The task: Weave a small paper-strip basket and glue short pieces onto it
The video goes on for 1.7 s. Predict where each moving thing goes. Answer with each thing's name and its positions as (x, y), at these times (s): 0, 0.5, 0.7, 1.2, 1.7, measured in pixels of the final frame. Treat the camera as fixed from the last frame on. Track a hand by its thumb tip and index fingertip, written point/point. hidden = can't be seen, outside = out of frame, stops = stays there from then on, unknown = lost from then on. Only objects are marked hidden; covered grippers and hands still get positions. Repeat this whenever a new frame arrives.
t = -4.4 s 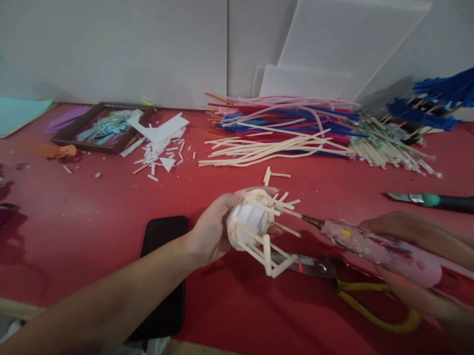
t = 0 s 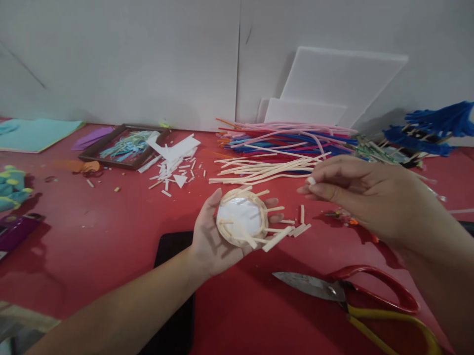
small woven paper-strip basket: (242, 218) (251, 226) (252, 229) (254, 232) (254, 232)
short cream paper strip: (311, 182) (312, 213) (308, 219) (300, 225) (300, 226)
left hand: (228, 189)/(267, 197) (237, 196)/(264, 193) (239, 199)/(268, 194) (243, 200)/(273, 200) (242, 201)/(275, 201)
right hand: (304, 183)/(309, 185) (300, 218)/(322, 232) (294, 223)/(314, 235) (289, 238)/(307, 238) (289, 230)/(306, 237)

